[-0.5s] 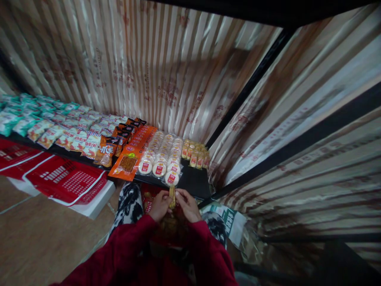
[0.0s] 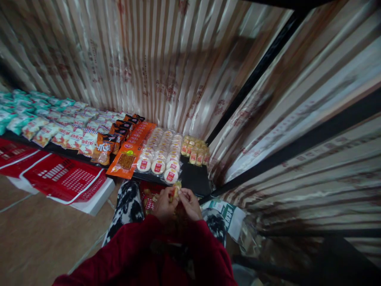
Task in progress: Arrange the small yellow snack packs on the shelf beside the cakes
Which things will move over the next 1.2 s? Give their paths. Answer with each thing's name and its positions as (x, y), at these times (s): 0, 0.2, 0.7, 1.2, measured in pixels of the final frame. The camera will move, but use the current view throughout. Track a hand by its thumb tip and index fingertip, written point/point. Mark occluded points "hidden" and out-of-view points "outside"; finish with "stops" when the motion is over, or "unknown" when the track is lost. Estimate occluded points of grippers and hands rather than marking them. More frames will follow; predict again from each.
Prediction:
small yellow snack pack: (174, 193) (177, 193) (183, 191) (190, 184)
left hand: (176, 198)/(175, 191) (178, 199)/(177, 191) (184, 197)/(182, 189) (190, 190)/(187, 183)

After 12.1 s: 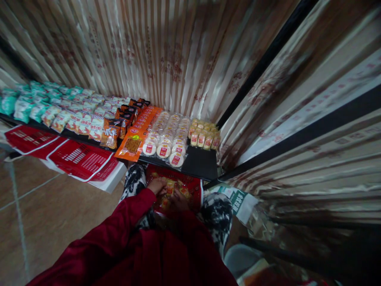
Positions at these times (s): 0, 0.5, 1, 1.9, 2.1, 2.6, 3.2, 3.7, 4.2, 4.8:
small yellow snack pack: (170, 188) (173, 186) (181, 182) (198, 166) (197, 163) (198, 151) (195, 142) (193, 140) (195, 140) (196, 138)
right hand: (170, 194)/(168, 188) (175, 192)/(169, 188) (182, 189)/(180, 184) (195, 173)/(198, 169) (195, 170)/(199, 165) (195, 155)/(199, 151) (194, 147)/(197, 143) (193, 144)/(195, 141) (192, 144)/(193, 143) (194, 144)/(194, 140)

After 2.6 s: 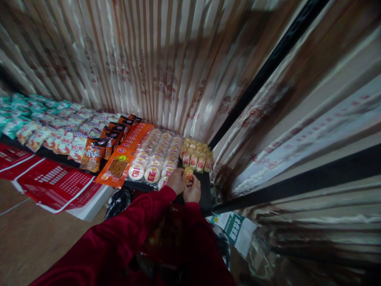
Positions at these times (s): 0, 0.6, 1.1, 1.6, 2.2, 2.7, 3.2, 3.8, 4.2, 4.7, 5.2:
small yellow snack pack: (189, 176) (186, 163) (184, 160) (186, 160) (188, 158) (189, 157) (191, 156) (192, 156) (194, 155) stops
left hand: (184, 177)/(185, 173) (183, 169)/(185, 168) (182, 167)/(184, 166) (181, 165)/(183, 162) (182, 163)/(185, 162) (181, 159)/(184, 158) (185, 161)/(184, 155) (184, 159)/(185, 154) (185, 159)/(184, 156) stops
right hand: (185, 180)/(190, 175) (184, 170)/(188, 165) (184, 167)/(187, 162) (183, 166)/(184, 164) (185, 166)/(186, 160) (185, 167)/(186, 161) (185, 167)/(186, 161) (186, 168)/(186, 162) (190, 168)/(190, 161) (195, 163)/(203, 158) (194, 163)/(205, 159)

